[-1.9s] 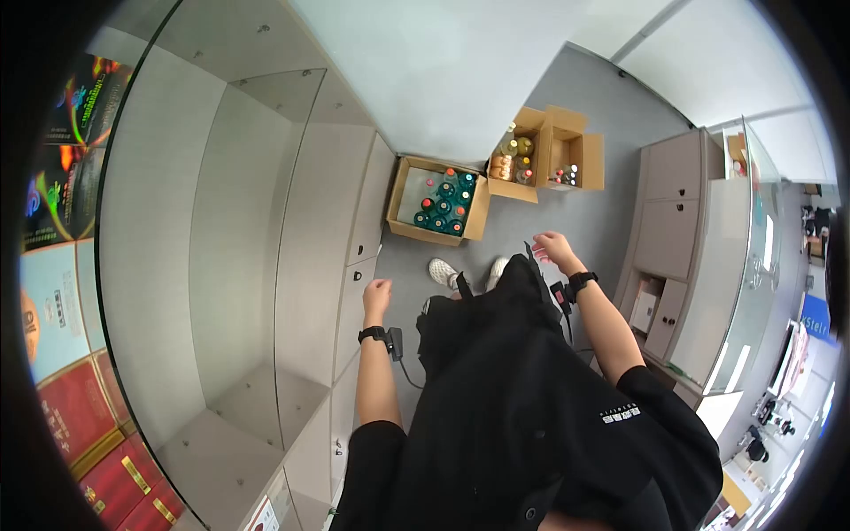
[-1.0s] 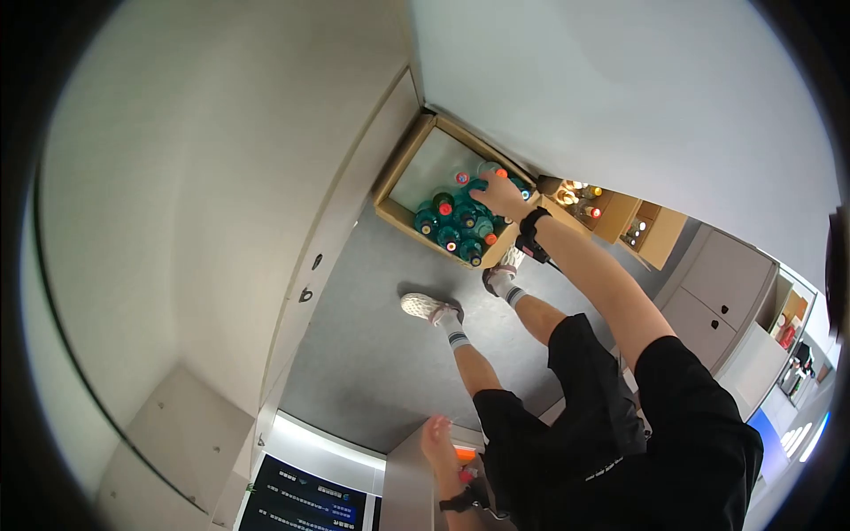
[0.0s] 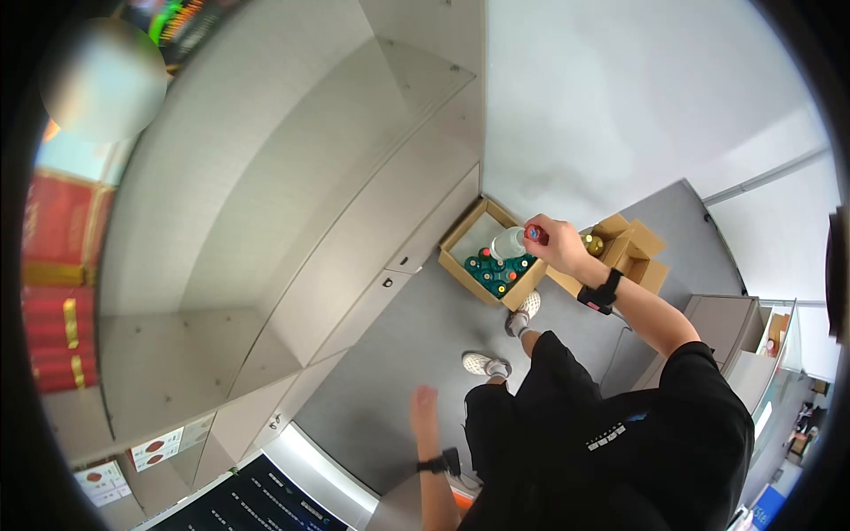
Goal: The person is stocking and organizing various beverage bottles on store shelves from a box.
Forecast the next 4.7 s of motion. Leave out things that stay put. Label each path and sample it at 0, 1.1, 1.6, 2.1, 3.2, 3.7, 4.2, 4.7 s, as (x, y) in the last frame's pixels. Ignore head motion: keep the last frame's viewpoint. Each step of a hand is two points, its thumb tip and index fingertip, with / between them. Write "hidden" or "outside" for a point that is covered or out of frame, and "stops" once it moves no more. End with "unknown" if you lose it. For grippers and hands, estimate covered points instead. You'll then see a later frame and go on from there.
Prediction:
clear bottle with red cap: (513, 242) (392, 451) (259, 429) (196, 350) (162, 335) (161, 337) (171, 339) (171, 339)
left hand: (433, 394)/(423, 387) (435, 462)/(393, 441) (290, 451)/(258, 427) (227, 383)/(221, 373) (197, 347)/(191, 347) (203, 354)/(200, 348) (238, 377)/(226, 367) (337, 376)/(334, 368)
right hand: (528, 242)/(531, 228) (392, 518)/(360, 471) (250, 477)/(221, 440) (177, 389)/(160, 358) (153, 357)/(139, 330) (154, 367)/(141, 331) (258, 362)/(268, 338) (505, 388)/(502, 381)

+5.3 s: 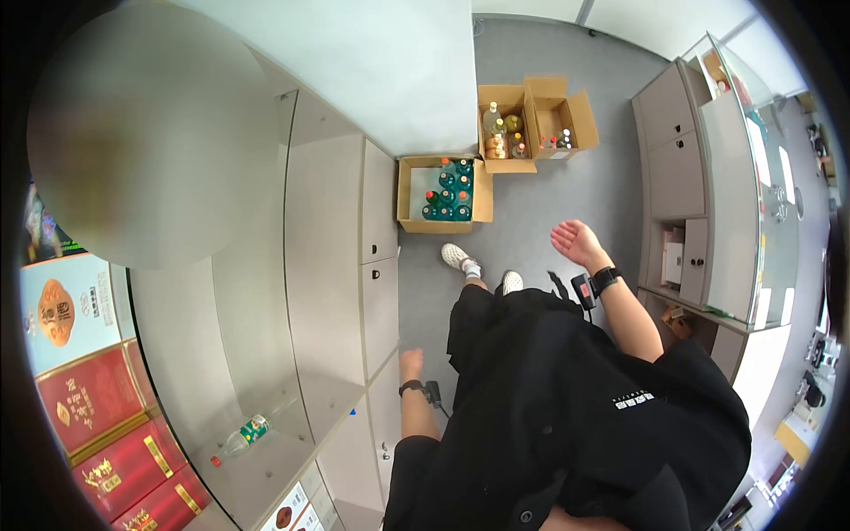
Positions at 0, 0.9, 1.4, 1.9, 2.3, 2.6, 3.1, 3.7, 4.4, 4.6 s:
green bottle with red cap: (432, 198) (428, 191) (413, 188) (335, 199) (398, 299) (399, 368) (289, 422) (250, 404) (234, 413) (234, 413)
left hand: (420, 348)/(420, 353) (434, 197)/(422, 191) (413, 189)/(409, 189) (331, 214)/(322, 203) (387, 322)/(372, 309) (382, 395)/(352, 391) (332, 437)/(307, 443) (281, 412)/(265, 411) (260, 412)/(263, 423) (261, 413)/(267, 421)
right hand: (568, 220)/(558, 223) (500, 212)/(498, 220) (500, 205)/(499, 212) (383, 184)/(365, 169) (421, 299)/(374, 302) (412, 380)/(382, 364) (282, 456)/(269, 433) (246, 432)/(227, 420) (231, 441)/(215, 434) (232, 442)/(216, 432)

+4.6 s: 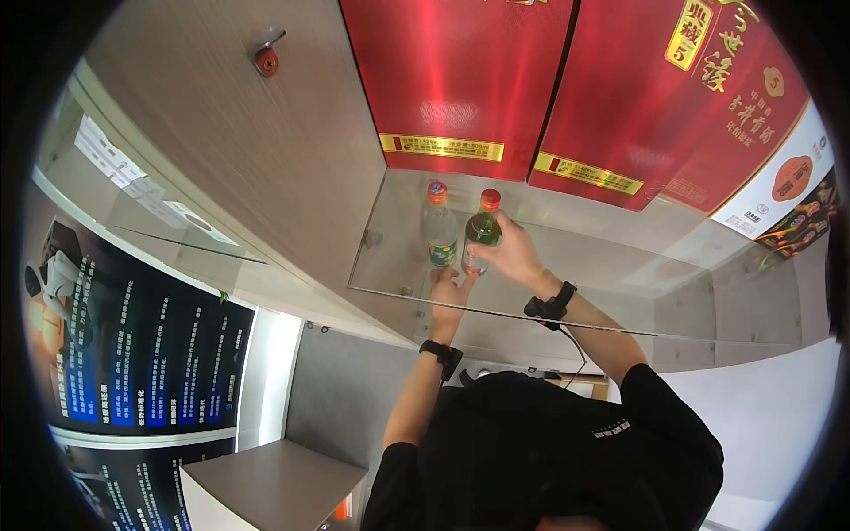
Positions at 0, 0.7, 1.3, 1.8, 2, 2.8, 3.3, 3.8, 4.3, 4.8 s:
teal bottle with gold neck: (565, 410) (565, 410) (565, 410) (565, 410) (565, 410) (565, 410) (570, 408) (626, 420) (683, 478) (648, 505)
left hand: (475, 277)/(456, 277) (469, 283)/(457, 275) (478, 393)/(480, 388) (463, 441)/(459, 435) (514, 458)/(512, 448) (570, 416)/(575, 404) (570, 413)/(570, 408) (626, 425)/(631, 419) (691, 485)/(697, 480) (661, 508)/(668, 499)
right hand: (472, 248)/(487, 219) (470, 266)/(501, 225) (576, 476)/(570, 471) outside outside/(585, 528) (567, 478)/(563, 474) (567, 494)/(562, 491) (630, 482)/(624, 477) (671, 503)/(697, 465) (643, 526)/(659, 494)

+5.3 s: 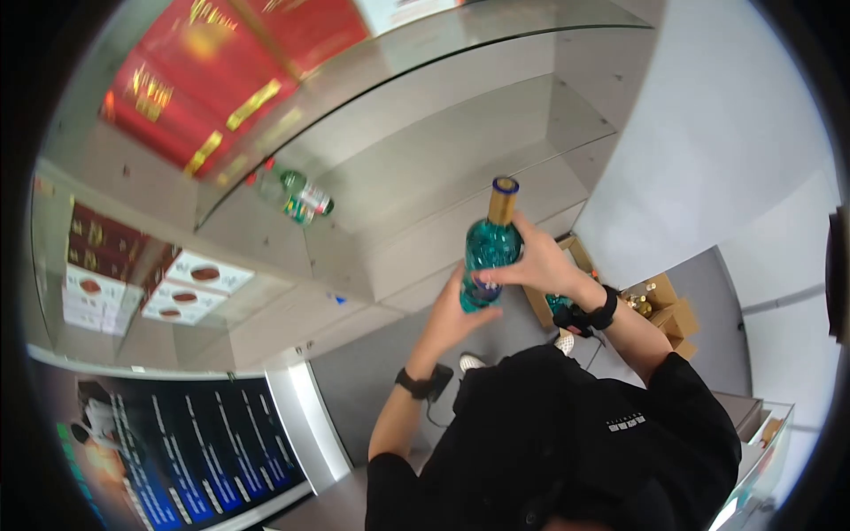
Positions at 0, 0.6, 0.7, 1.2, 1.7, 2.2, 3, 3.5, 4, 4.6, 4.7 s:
teal bottle with gold neck: (491, 252) (385, 252) (376, 236) (345, 174) (332, 174) (328, 174) stops
left hand: (497, 313)/(472, 262) (398, 293)/(375, 262) (390, 275)/(363, 242) (362, 202)/(346, 202) (348, 195)/(335, 200) (345, 192)/(336, 198) (346, 211)/(342, 213) (358, 245)/(355, 241) (460, 279)/(458, 277) (527, 323)/(521, 320) (526, 322)/(519, 320)
right hand: (486, 278)/(498, 222) (360, 270)/(363, 231) (355, 250)/(355, 215) (325, 176)/(323, 152) (313, 174)/(311, 152) (312, 171)/(309, 149) (314, 175)/(327, 147) (414, 208)/(416, 221) (604, 318)/(585, 319) (660, 358)/(645, 357) (660, 350)/(646, 348)

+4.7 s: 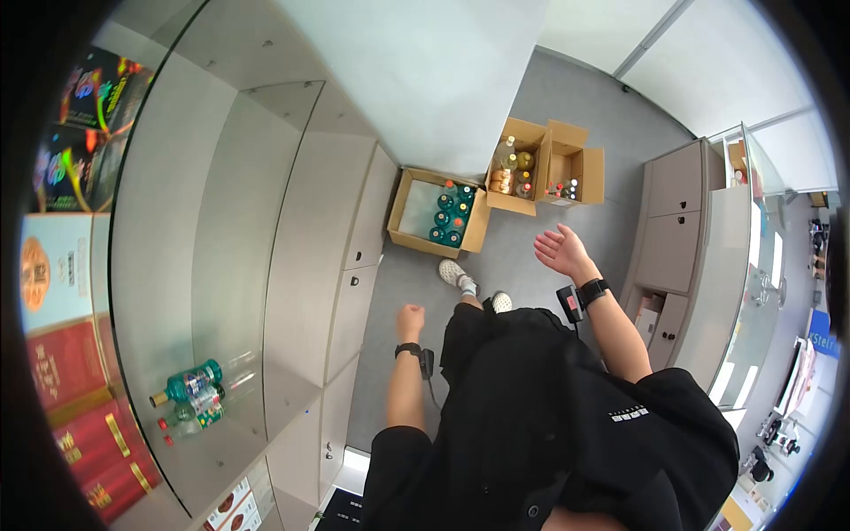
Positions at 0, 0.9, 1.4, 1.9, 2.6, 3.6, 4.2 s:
teal bottle with gold neck: (436, 235) (436, 235) (436, 232) (421, 223) (448, 192) (390, 247) (301, 398)
left hand: (420, 308)/(415, 309) (440, 251)/(430, 256) (439, 230)/(432, 234) (420, 227)/(416, 230) (452, 187)/(438, 169) (434, 281)/(391, 264) (340, 419)/(308, 407)
right hand: (557, 225)/(542, 233) (499, 207)/(493, 218) (534, 237)/(528, 245) (504, 222)/(501, 230) (469, 216)/(433, 169) (403, 282)/(360, 223) (302, 451)/(269, 416)

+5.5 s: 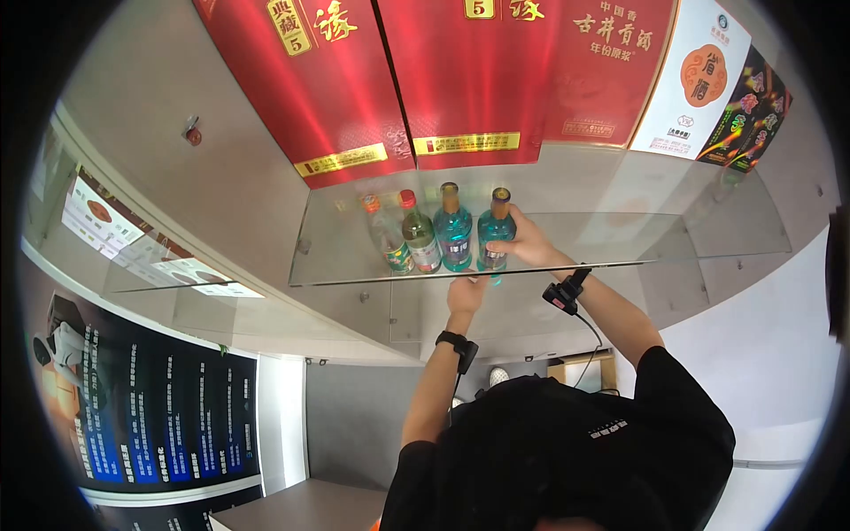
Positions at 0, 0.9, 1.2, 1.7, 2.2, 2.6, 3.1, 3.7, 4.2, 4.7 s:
teal bottle with gold neck: (585, 402) (585, 402) (585, 402) (585, 402) (585, 402) (585, 402) (585, 402) (584, 401) (602, 398) (653, 417)
left hand: (490, 272)/(476, 280) (482, 267)/(473, 282) (481, 273)/(474, 282) (485, 337)/(485, 327) (485, 442)/(480, 439) (531, 436)/(525, 437) (590, 420)/(585, 416) (596, 406)/(590, 401) (608, 400)/(607, 396) (670, 426)/(675, 418)
right hand: (490, 247)/(496, 207) (496, 236)/(515, 203) (570, 283)/(554, 273) (627, 423)/(619, 415) (651, 509)/(647, 504) (657, 498)/(653, 495) (640, 467)/(634, 465) (629, 455)/(622, 455) (639, 451)/(633, 451) (659, 434)/(677, 398)

